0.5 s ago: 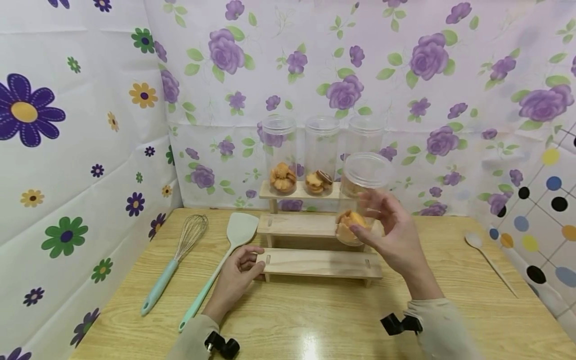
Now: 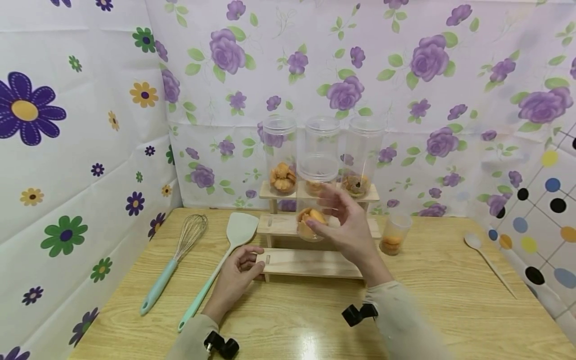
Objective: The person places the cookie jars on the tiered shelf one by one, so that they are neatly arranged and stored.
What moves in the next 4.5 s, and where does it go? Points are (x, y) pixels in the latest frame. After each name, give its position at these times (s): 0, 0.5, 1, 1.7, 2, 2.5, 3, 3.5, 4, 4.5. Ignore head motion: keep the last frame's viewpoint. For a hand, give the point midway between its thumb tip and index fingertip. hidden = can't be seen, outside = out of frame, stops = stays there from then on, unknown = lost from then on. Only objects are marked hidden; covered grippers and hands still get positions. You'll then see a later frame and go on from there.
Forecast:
tall clear cookie jar: (316, 197) (288, 198) (283, 196) stops
right hand: (310, 202) (285, 201) (277, 199) (278, 200) (286, 198) (312, 195) (367, 191) (414, 189) (416, 199) (401, 218)

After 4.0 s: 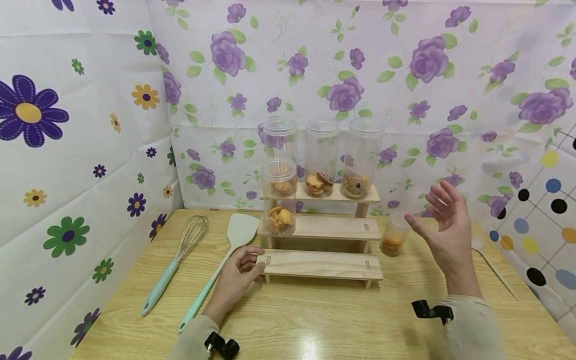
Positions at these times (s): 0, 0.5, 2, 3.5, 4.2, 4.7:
small clear cookie jar: (395, 235) (395, 235) (397, 235) (388, 202) (351, 210) (323, 206)
right hand: (416, 200) (402, 219) (393, 230) (380, 206) (347, 213) (321, 207)

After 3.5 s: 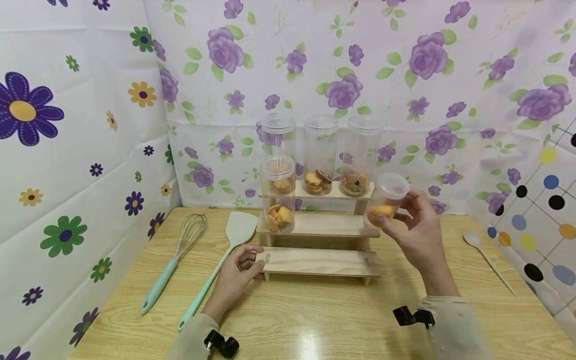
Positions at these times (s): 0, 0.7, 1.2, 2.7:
small clear cookie jar: (387, 200) (350, 207) (322, 204) (317, 206)
right hand: (379, 204) (346, 210) (320, 205) (330, 204)

